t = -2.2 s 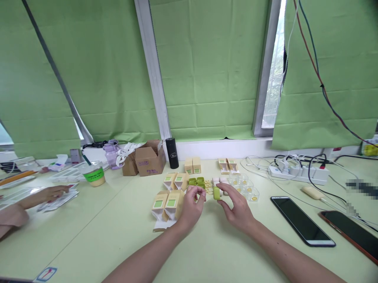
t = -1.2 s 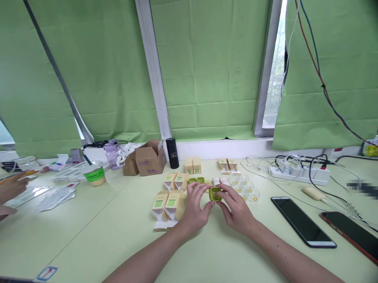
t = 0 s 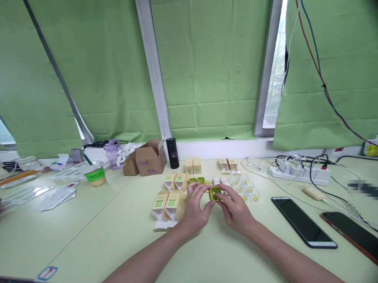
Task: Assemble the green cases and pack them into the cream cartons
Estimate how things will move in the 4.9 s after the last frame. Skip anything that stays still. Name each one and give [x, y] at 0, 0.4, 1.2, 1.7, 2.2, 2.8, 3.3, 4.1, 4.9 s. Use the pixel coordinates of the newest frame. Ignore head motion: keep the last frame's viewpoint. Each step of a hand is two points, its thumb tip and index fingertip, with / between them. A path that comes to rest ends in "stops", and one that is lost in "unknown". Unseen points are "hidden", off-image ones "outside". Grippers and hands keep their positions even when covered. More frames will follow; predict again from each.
green case lid with yellow loop: [215, 193] [215, 193] [216, 194] [212, 194] [205, 187] [205, 186] [205, 186] [208, 189] [209, 191]
left hand: [214, 201]/[212, 189] [214, 200]/[212, 189] [210, 202]/[214, 187] [210, 200]/[213, 189] [208, 192]/[203, 181] [209, 193]/[204, 181] [208, 192]/[203, 180] [211, 196]/[206, 183] [209, 199]/[207, 185]
right hand: [222, 200]/[213, 196] [222, 200]/[213, 197] [222, 191]/[223, 197] [223, 190]/[223, 195] [231, 193]/[225, 185] [232, 192]/[227, 189] [226, 186]/[225, 182] [224, 191]/[223, 186] [221, 193]/[218, 186]

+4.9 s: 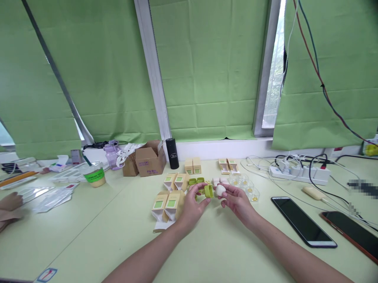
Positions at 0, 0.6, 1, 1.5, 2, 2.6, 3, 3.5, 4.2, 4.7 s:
small white insert: [220, 190] [219, 193] [219, 194] [217, 193] [218, 193] [217, 195] [214, 194] [216, 199] stops
left hand: [209, 199]/[207, 185] [213, 202]/[211, 187] [214, 205]/[212, 190] [214, 203]/[212, 190] [211, 199]/[214, 188] [212, 202]/[214, 187] [212, 195]/[210, 183] [215, 197]/[214, 189] [215, 195]/[214, 188] [219, 200]/[214, 189]
right hand: [221, 193]/[218, 187] [218, 192]/[216, 192] [217, 193]/[215, 195] [218, 193]/[213, 189] [218, 192]/[217, 191] [216, 195]/[219, 196] [216, 201]/[215, 190] [216, 203]/[210, 193] stops

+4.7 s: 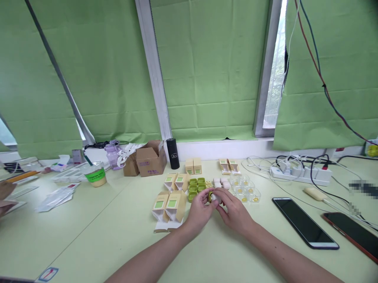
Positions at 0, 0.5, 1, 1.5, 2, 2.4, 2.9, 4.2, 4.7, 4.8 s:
green case lid with yellow loop: [211, 197] [211, 195] [211, 193] [214, 195] [214, 194] [215, 199] [212, 193] [205, 187] stops
small white insert: [215, 198] [215, 198] [214, 195] [217, 189] [217, 189] [216, 192] hidden [209, 190] stops
left hand: [220, 201]/[215, 189] [219, 198]/[216, 188] [217, 197]/[213, 185] [212, 195]/[210, 187] [208, 200]/[214, 188] [206, 202]/[218, 193] [213, 199]/[211, 187] [205, 184]/[207, 193] [203, 182]/[206, 190] [203, 182]/[206, 190]
right hand: [219, 203]/[211, 192] [218, 202]/[211, 191] [218, 201]/[215, 189] [219, 194]/[218, 187] [220, 191]/[218, 189] [219, 191]/[216, 193] [228, 188]/[227, 192] [221, 217]/[218, 216] [225, 215]/[215, 199] [223, 216]/[214, 201]

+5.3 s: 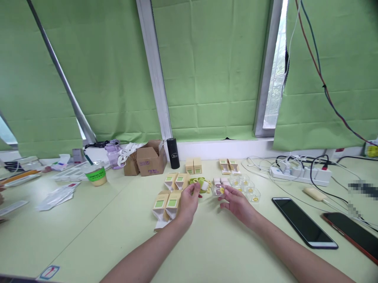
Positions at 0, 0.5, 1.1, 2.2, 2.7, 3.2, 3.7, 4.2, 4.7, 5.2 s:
green case lid with yellow loop: [201, 185] [201, 185] [203, 185] [211, 190] [212, 193] [212, 192] [214, 191] [215, 191] [218, 189] [218, 189]
small white insert: [205, 186] [206, 186] [207, 188] [213, 195] hidden hidden hidden hidden hidden hidden
clear case shell with yellow flower: [218, 191] [222, 188] [219, 191] [216, 197] [215, 200] [214, 200] [215, 198] [215, 198] [219, 193] [219, 193]
left hand: [200, 181]/[204, 187] [201, 181]/[204, 187] [203, 182]/[205, 189] [211, 189]/[211, 189] [214, 192]/[213, 188] [213, 191]/[212, 186] [214, 197]/[211, 187] [214, 197]/[212, 189] [211, 193]/[209, 186] [211, 193]/[210, 187]
right hand: [224, 191]/[219, 189] [228, 185]/[222, 184] [223, 192]/[222, 185] [220, 197]/[217, 190] [216, 202]/[215, 189] [216, 201]/[216, 187] [218, 196]/[218, 186] [218, 195]/[217, 189] [224, 191]/[220, 183] [225, 191]/[220, 184]

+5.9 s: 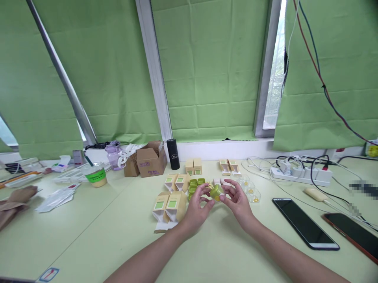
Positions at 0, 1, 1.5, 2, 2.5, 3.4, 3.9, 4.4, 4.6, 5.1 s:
green case lid with yellow loop: [216, 191] [212, 194] [216, 205] [217, 206] stops
clear case shell with yellow flower: [217, 197] [213, 200] [216, 212] stops
cream carton with green label: [224, 166] [224, 166] [224, 166] [223, 165] [220, 163] [204, 170] [211, 181] [220, 195] [219, 194] [208, 179]
left hand: [216, 199]/[210, 186] [213, 203]/[211, 188] [218, 215]/[218, 202] [218, 216]/[218, 200] [208, 194]/[210, 187] [204, 173]/[201, 172] [209, 189]/[203, 175] [208, 198]/[212, 194] [208, 198]/[213, 193] [208, 190]/[195, 174]
right hand: [220, 195]/[225, 182] [219, 196]/[220, 186] [226, 175]/[224, 177] [221, 173]/[225, 179] [223, 169]/[220, 168] [222, 202]/[212, 196] [230, 194]/[222, 184] stops

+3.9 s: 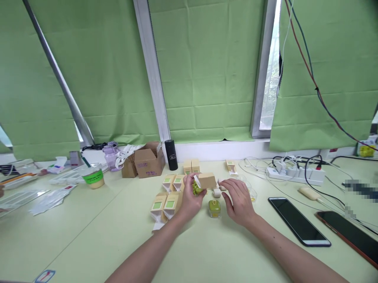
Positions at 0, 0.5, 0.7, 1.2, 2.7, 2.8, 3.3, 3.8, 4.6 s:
cream carton with green label: [206, 181] [215, 194] [213, 193] [203, 178] [210, 181] stops
left hand: [206, 189]/[200, 176] [205, 198]/[209, 194] [205, 197]/[210, 193] [205, 189]/[192, 175] [210, 195]/[209, 183] [210, 194]/[209, 183] [209, 192]/[209, 184] [210, 193]/[210, 184] [214, 200]/[210, 180]

